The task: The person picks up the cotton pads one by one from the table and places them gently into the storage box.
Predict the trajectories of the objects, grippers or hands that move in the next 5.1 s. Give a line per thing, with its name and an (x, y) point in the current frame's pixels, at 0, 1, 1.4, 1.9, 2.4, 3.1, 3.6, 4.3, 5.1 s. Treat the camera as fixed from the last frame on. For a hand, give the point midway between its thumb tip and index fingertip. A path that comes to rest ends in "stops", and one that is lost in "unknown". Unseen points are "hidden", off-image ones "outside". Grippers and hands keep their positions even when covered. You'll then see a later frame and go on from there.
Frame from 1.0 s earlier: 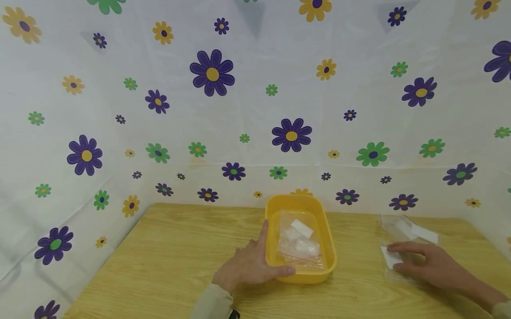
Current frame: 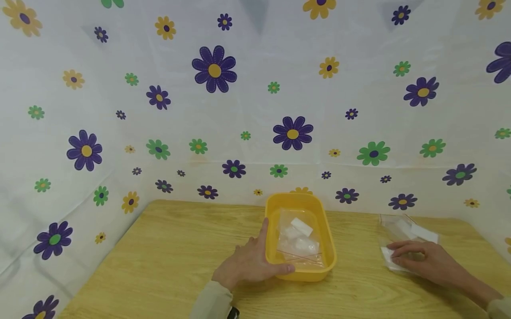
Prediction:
cotton pad in clear bag: (393, 260) (382, 239) (365, 231) (342, 223) (318, 226) (305, 233) (304, 235) (306, 244) (307, 245)
right hand: (389, 256) (376, 236) (362, 229) (341, 224) (319, 227) (306, 236) (306, 238) (307, 231) (324, 223)

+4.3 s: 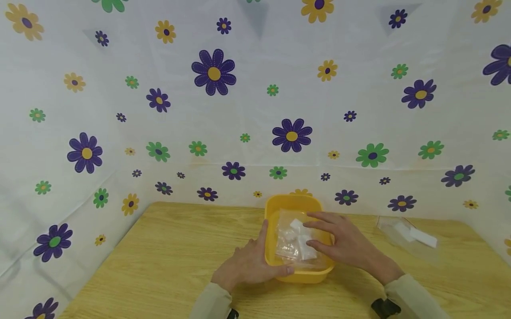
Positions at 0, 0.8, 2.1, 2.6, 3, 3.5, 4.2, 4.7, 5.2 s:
cotton pad in clear bag: (423, 238) (423, 238) hidden hidden (418, 235) (414, 238) (426, 254) (417, 255) (417, 251)
right hand: (306, 232) (323, 225) (375, 222) (386, 224) (396, 229) (396, 238) (396, 237) stops

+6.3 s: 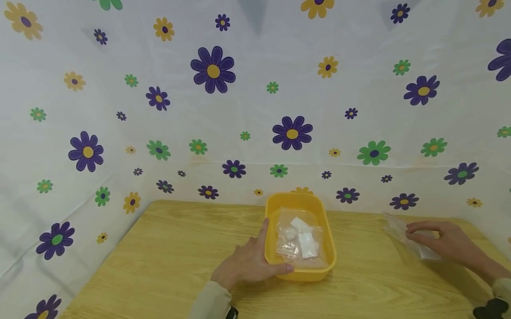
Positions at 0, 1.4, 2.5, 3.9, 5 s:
cotton pad in clear bag: (422, 246) (392, 236) (345, 231) (302, 246) (301, 249)
right hand: (402, 234) (375, 219) (331, 214) (297, 227) (317, 223)

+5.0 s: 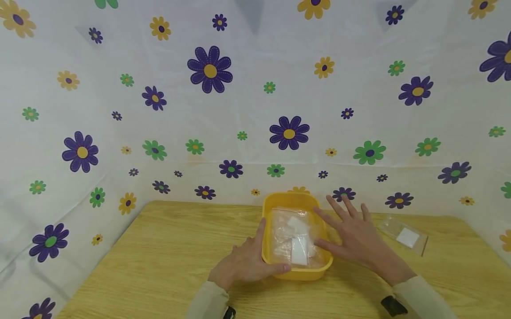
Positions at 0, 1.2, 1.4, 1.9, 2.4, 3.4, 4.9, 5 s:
cotton pad in clear bag: (406, 237) (406, 237) (406, 237) (406, 237) (405, 236) (396, 231) (388, 229) (388, 229)
right hand: (314, 222) (359, 223) (365, 226) (383, 228) (397, 232) (388, 230) (384, 225) (384, 226)

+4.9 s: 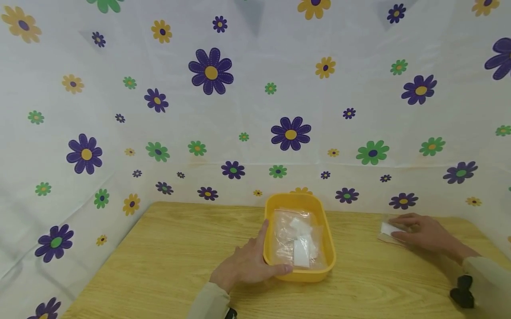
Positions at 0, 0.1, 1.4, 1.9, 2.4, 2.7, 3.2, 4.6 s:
cotton pad in clear bag: (391, 230) (391, 230) (394, 239) (389, 236) (380, 231) (370, 229) (349, 228) hidden
right hand: (388, 226) (388, 227) (390, 237) (388, 234) (379, 230) (370, 228) (350, 228) unknown

